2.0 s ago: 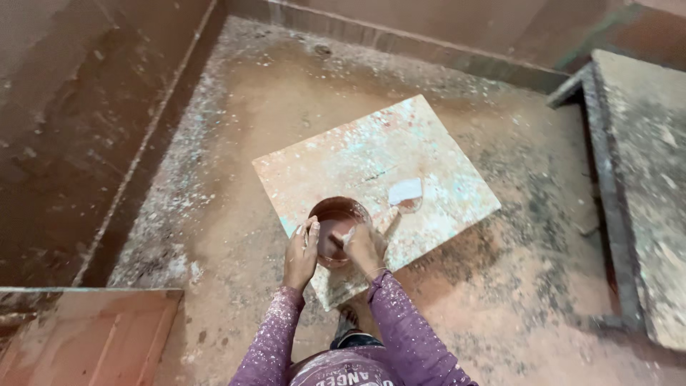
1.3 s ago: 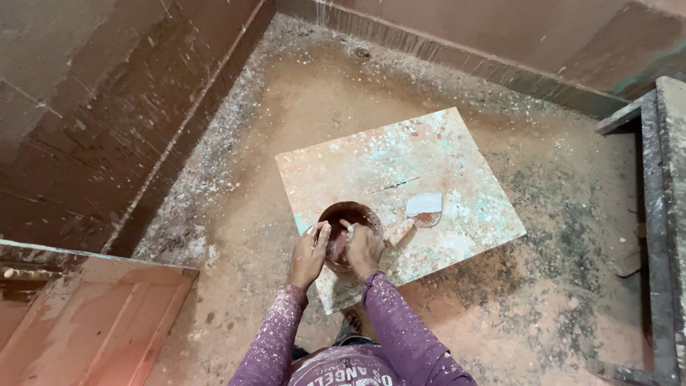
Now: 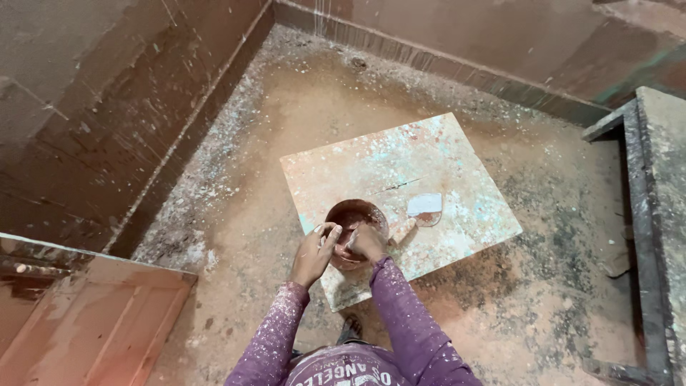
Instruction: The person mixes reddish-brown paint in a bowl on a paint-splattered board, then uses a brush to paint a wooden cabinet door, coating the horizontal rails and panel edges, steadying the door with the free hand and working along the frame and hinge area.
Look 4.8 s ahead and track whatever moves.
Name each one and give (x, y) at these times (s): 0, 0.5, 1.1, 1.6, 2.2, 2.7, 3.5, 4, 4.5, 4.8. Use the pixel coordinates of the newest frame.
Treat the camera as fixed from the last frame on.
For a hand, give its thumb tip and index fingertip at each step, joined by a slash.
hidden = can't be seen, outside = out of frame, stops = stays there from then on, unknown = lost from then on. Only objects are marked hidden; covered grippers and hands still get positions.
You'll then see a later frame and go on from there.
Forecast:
wooden-handled paintbrush with brown bristles: (352, 238) (374, 228) (379, 237) (397, 244) (381, 244) (388, 258) (361, 222) (212, 300) outside outside
left hand: (337, 230)/(335, 228) (345, 224)/(345, 223) (348, 230)/(348, 229) (340, 229)/(334, 222) (357, 240)/(351, 219) (366, 240)/(365, 219) (310, 261)/(298, 238) (182, 376)/(138, 364) outside outside
right hand: (339, 238)/(351, 230) (381, 236)/(381, 232) (395, 234)/(393, 234) (413, 241)/(420, 243) (393, 248)/(388, 245) (398, 271)/(403, 258) (385, 232)/(375, 227) (251, 306)/(239, 308) outside outside

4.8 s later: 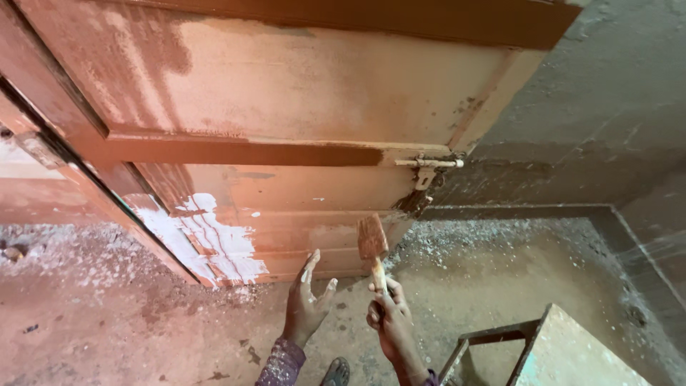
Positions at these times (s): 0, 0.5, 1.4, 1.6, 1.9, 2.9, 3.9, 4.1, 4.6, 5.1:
wooden-handled paintbrush with brown bristles: (376, 256) (324, 192) (248, 179) (246, 182) (254, 179) (251, 174) (257, 181) (261, 180) (273, 175) (276, 182)
left hand: (333, 281)/(316, 253) (303, 225)/(283, 199) (225, 204)/(220, 185) (225, 207)/(222, 190) (226, 204)/(220, 185) (232, 208)/(219, 186) (235, 202)/(224, 183) (242, 205)/(232, 185) (250, 205)/(240, 186) (255, 203)/(244, 185)
right hand: (379, 296)/(380, 281) (333, 219)/(328, 219) (245, 210)/(245, 208) (244, 210)/(245, 207) (254, 207)/(254, 204) (252, 204)/(251, 207) (258, 210)/(257, 211) (263, 205)/(262, 211) (274, 204)/(273, 209) (280, 209)/(279, 211)

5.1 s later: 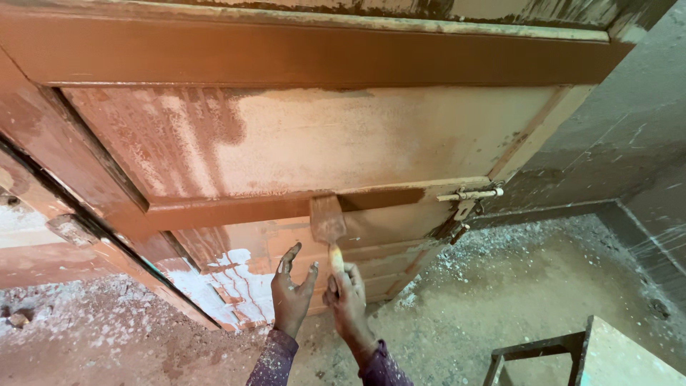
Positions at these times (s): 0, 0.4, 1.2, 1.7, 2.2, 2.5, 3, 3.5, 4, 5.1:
wooden-handled paintbrush with brown bristles: (331, 240) (328, 256) (288, 261) (269, 256) (251, 245) (251, 264) (237, 254) (218, 245) (214, 267) (192, 261)
left hand: (314, 266)/(298, 246) (310, 266)/(294, 245) (261, 272)/(248, 252) (240, 272)/(229, 253) (228, 278)/(217, 258) (218, 277)/(208, 258) (208, 279)/(198, 256) (197, 272)/(189, 255) (182, 278)/(171, 258) (160, 279)/(142, 259)
right hand: (340, 269)/(338, 271) (334, 277)/(335, 284) (293, 285)/(295, 293) (275, 282)/(277, 292) (255, 275)/(258, 286) (252, 289)/(254, 296) (241, 283)/(243, 293) (224, 280)/(225, 285) (218, 296)/(221, 303) (194, 288)/(196, 297)

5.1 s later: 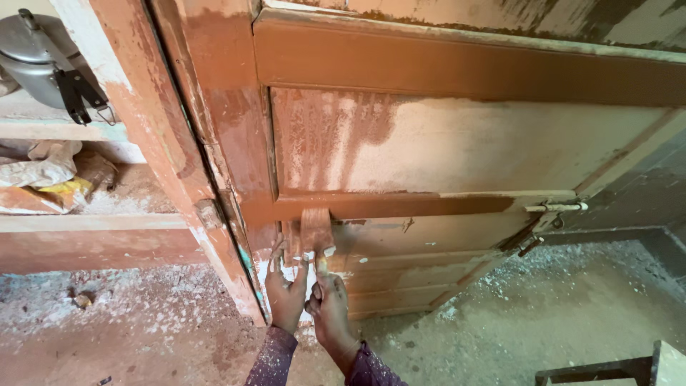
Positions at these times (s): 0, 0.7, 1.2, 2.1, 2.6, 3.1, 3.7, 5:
wooden-handled paintbrush with brown bristles: (318, 249) (292, 258) (383, 257) (459, 248) (464, 242) (477, 232) (490, 230) (481, 230)
left hand: (304, 261)/(286, 242) (261, 267)/(253, 252) (332, 267)/(323, 252) (420, 274)/(403, 255) (447, 272)/(426, 254) (471, 259)/(450, 236) (466, 251)/(448, 232) (459, 251)/(441, 236)
right hand: (321, 273)/(322, 282) (295, 284)/(298, 291) (380, 290)/(382, 282) (462, 281)/(468, 260) (464, 274)/(471, 252) (477, 263)/(485, 240) (494, 265)/(498, 237) (482, 267)/(488, 239)

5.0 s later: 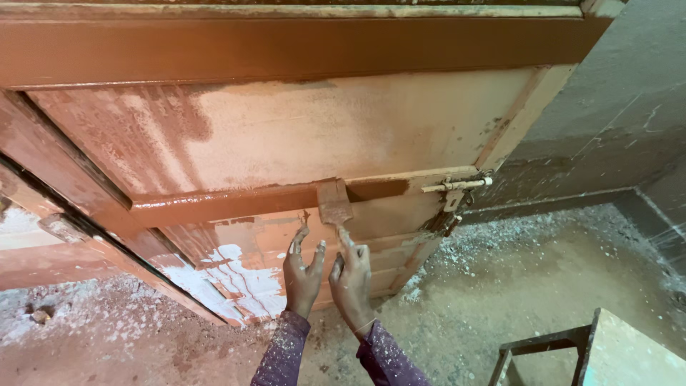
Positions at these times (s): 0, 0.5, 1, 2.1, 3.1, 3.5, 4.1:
wooden-handled paintbrush with brown bristles: (339, 221) (348, 219) (353, 217) (373, 217) (358, 214) (364, 211) (381, 206)
left hand: (321, 245)/(306, 230) (323, 246)/(308, 231) (329, 246)/(314, 231) (343, 258)/(326, 245) (323, 251)/(313, 235) (326, 244)/(312, 227) (352, 243)/(335, 227)
right hand: (341, 261)/(345, 230) (350, 258)/(353, 229) (357, 255)/(359, 227) (379, 256)/(380, 224) (368, 243)/(366, 218) (374, 241)/(373, 216) (388, 243)/(389, 213)

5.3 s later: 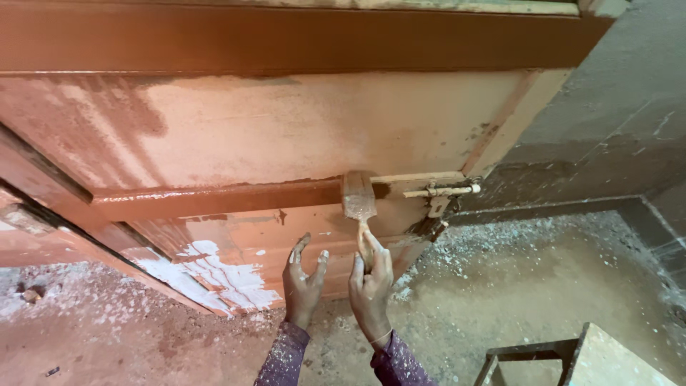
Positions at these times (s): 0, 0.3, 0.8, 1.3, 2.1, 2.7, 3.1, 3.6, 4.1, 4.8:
wooden-handled paintbrush with brown bristles: (361, 217) (336, 243) (326, 221) (327, 248) (404, 223) (404, 219) (389, 220) (368, 219) (353, 219) (342, 227)
left hand: (323, 255)/(308, 238) (299, 256)/(284, 238) (273, 260)/(259, 241) (290, 265)/(285, 252) (362, 243)/(362, 239) (348, 249)/(345, 241) (335, 231)/(333, 225) (324, 227)/(316, 213) (316, 228)/(302, 210) (306, 229)/(293, 217)
right hand: (362, 255)/(368, 232) (338, 273)/(342, 251) (321, 258)/(329, 241) (318, 282)/(331, 268) (398, 254)/(405, 234) (395, 254)/(402, 235) (378, 254)/(389, 234) (356, 249)/(369, 230) (346, 245)/(355, 233) (346, 269)/(349, 245)

